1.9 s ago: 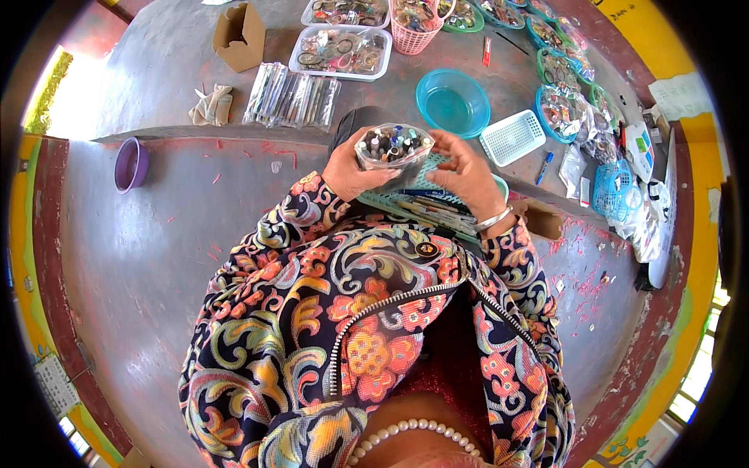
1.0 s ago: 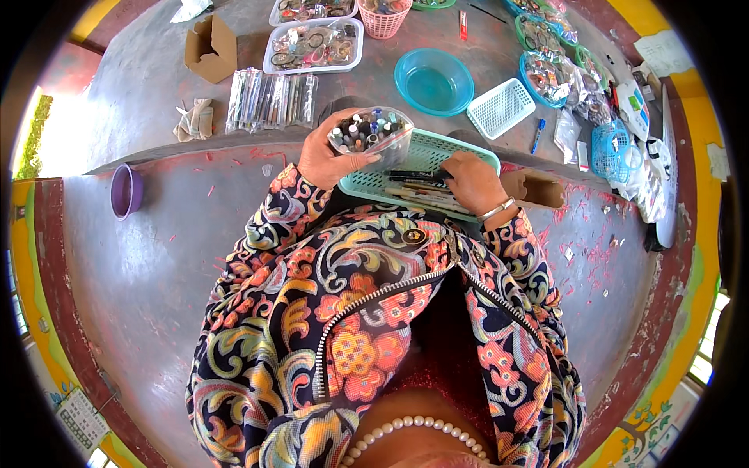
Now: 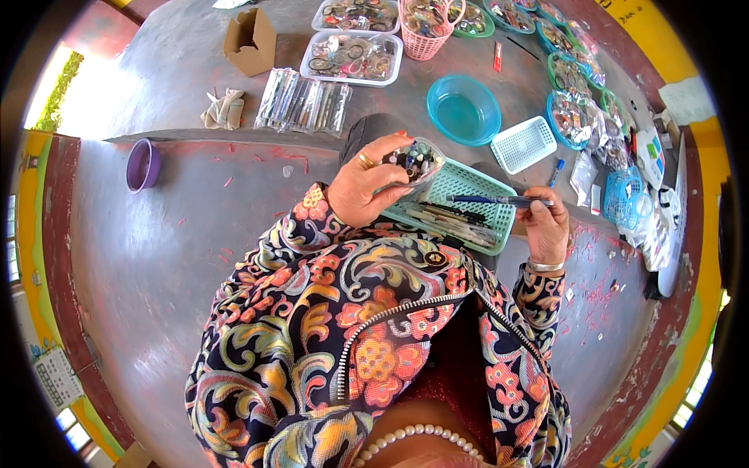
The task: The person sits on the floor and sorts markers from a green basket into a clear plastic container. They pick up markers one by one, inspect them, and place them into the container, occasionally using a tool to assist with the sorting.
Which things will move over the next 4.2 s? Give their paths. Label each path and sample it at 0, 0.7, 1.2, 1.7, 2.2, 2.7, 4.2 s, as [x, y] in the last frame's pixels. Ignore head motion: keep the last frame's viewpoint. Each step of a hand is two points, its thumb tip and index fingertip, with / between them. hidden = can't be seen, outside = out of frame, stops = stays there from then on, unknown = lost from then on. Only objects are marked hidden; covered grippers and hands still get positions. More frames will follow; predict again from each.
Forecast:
dark blue pen: [500, 200] [498, 173] [451, 169] [448, 171] [445, 162] [454, 164] hidden
left hand: [404, 191]/[403, 180] [389, 191]/[401, 188] [389, 201]/[405, 192] [391, 209]/[404, 198] [393, 210]/[406, 200] [392, 216]/[406, 205] [393, 204]/[405, 195]
right hand: [533, 201]/[527, 190] [546, 171]/[535, 150] [468, 168]/[467, 145] [463, 165]/[461, 147] [460, 151]/[460, 136] [468, 155]/[471, 141] [422, 186]/[417, 173]

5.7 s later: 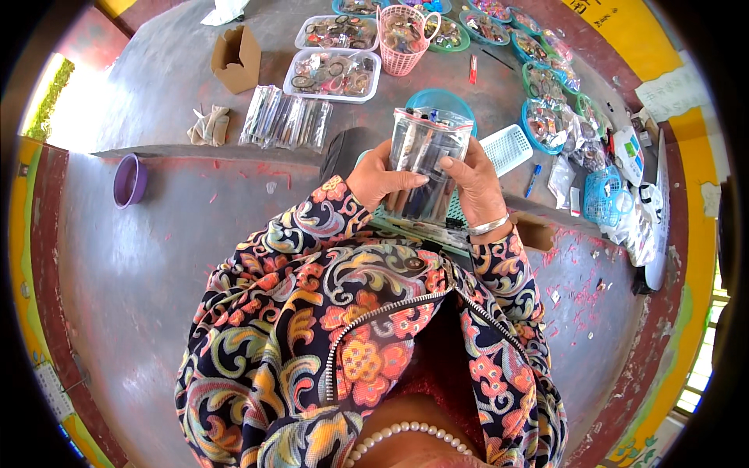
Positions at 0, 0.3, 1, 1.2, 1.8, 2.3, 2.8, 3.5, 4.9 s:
clear plastic bag of pens: [425, 161] [425, 158] [390, 166] [389, 171] [389, 174] [387, 172] [389, 175] [396, 182] [393, 185]
black pen with pink flowers: hidden hidden hidden hidden hidden [451, 205] [488, 185] [434, 179] hidden
left hand: [422, 178]/[419, 153] [413, 188]/[415, 146] [387, 195]/[385, 150] [385, 200]/[385, 153] [383, 200]/[384, 153] [373, 171]/[383, 146] [382, 175]/[391, 150] [388, 182]/[402, 155] [385, 176]/[394, 154]
right hand: [438, 160]/[443, 131] [434, 174]/[439, 137] [402, 190]/[406, 150] [403, 194]/[405, 156] [457, 206]/[454, 202] [474, 208]/[476, 205] [542, 187]/[527, 174] [441, 183]/[446, 167] [454, 239]/[458, 226]

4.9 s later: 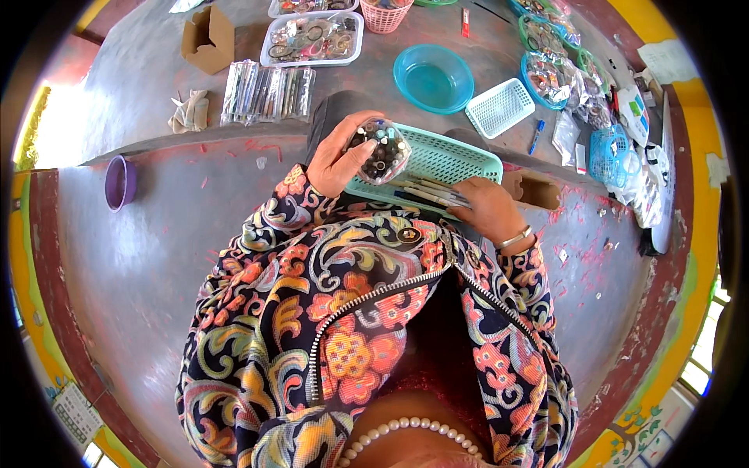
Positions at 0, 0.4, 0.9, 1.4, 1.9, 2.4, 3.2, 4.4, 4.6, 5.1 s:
clear plastic bag of pens: [382, 152] [393, 159] [391, 180] [377, 135] [364, 130] [351, 137] [349, 139] [365, 142] [365, 141] [357, 141]
white and pale blue pen: hidden hidden hidden hidden hidden hidden [459, 163] [439, 150] [442, 155] [379, 155]
left hand: [371, 143]/[381, 118] [383, 147]/[392, 120] [376, 161]/[385, 140] [373, 172]/[360, 107] [367, 166]/[355, 111] [361, 169]/[344, 118] [357, 171]/[344, 121] [369, 175]/[356, 120] [369, 176]/[357, 121] [372, 172]/[350, 112]
right hand: [455, 204]/[459, 190] [440, 209]/[441, 193] [412, 195]/[405, 152] [391, 162]/[399, 118] [419, 145]/[419, 119] [448, 201]/[447, 193] [457, 182]/[436, 172] [481, 166]/[481, 147] [479, 162]/[485, 142] [407, 162]/[401, 137]

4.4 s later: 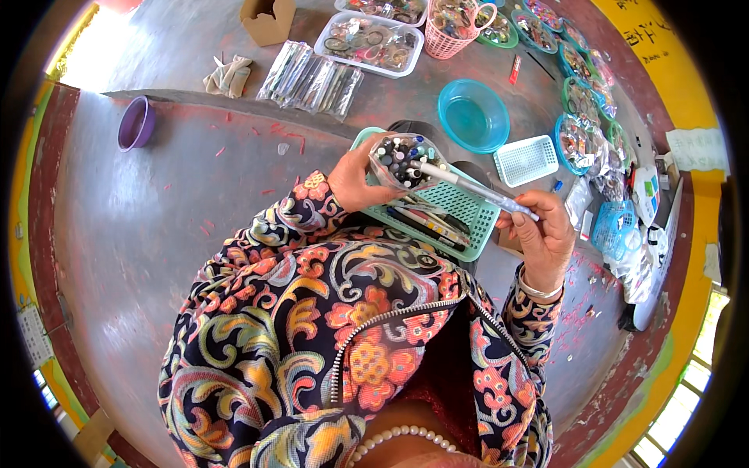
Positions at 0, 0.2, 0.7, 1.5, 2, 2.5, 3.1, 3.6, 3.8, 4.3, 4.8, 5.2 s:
clear plastic bag of pens: [405, 161] [406, 160] [399, 158] [406, 164] [404, 158] [404, 154] [401, 150] [398, 148] [398, 148] [403, 151] [409, 154] [412, 157]
white and pale blue pen: [477, 190] [481, 196] [438, 182] [419, 176] [410, 174] hidden hidden hidden hidden hidden hidden hidden
white pen with purple pattern: hidden hidden hidden hidden hidden hidden [418, 203] [429, 200] [437, 199] [457, 195] [483, 181] [463, 184]
right hand: [511, 215]/[516, 197] [512, 211]/[522, 195] [460, 197]/[466, 173] [427, 194]/[420, 177] [427, 188]/[420, 165] [416, 190]/[413, 174] [440, 214]/[438, 196] [462, 206]/[456, 199] [480, 205]/[468, 199] [503, 200]/[492, 191] [536, 191]/[527, 178] [495, 190]/[500, 175]

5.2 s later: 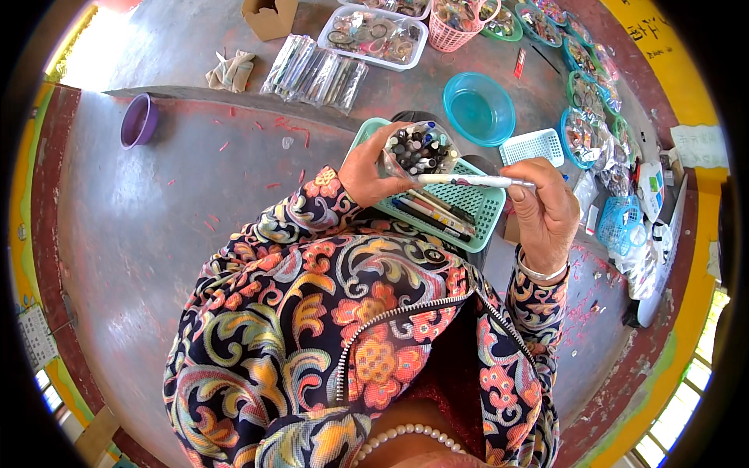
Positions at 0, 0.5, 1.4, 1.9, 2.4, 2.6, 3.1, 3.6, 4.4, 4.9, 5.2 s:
clear plastic bag of pens: [420, 151] [420, 151] [415, 145] [411, 143] [413, 141] [413, 141] [409, 141] [408, 142] [418, 149] stops
white pen with purple pattern: [473, 180] [452, 169] hidden hidden hidden hidden hidden hidden hidden hidden hidden
white pen with yellow bands: hidden hidden hidden hidden [432, 210] [432, 210] [465, 203] [501, 201] [511, 180] [476, 178] [460, 167]
right hand: [506, 186]/[510, 171] [461, 176]/[472, 158] [442, 180]/[441, 167] [429, 190]/[423, 167] [468, 218]/[467, 213] [465, 230]/[466, 225] [492, 210]/[489, 202] [527, 195]/[514, 203] [562, 193]/[553, 176] [496, 189]/[501, 167] [474, 173]/[477, 155]

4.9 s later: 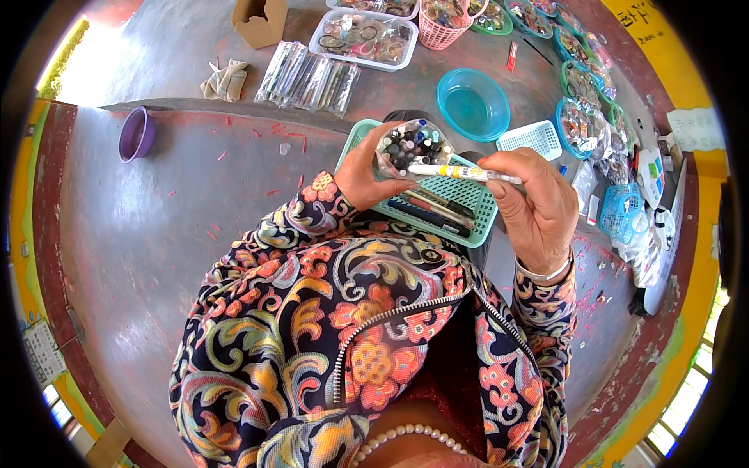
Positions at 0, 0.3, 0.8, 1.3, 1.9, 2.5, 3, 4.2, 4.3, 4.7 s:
clear plastic bag of pens: [413, 149] [411, 151] [411, 150] [405, 151] [405, 147] [397, 142] [396, 143] [399, 147] stops
white pen with yellow bands: [463, 173] [446, 163] [435, 154] [417, 162] hidden hidden hidden hidden hidden hidden
gray pen with black end: hidden hidden hidden hidden hidden hidden [432, 195] [498, 180] stops
right hand: [486, 183]/[489, 160] [462, 168]/[463, 150] [450, 149]/[449, 139] [421, 168]/[419, 153] [428, 178]/[425, 160] [420, 185]/[410, 162] [469, 204]/[466, 201] [526, 192]/[513, 185] [526, 191]/[512, 185] [540, 192]/[534, 178]

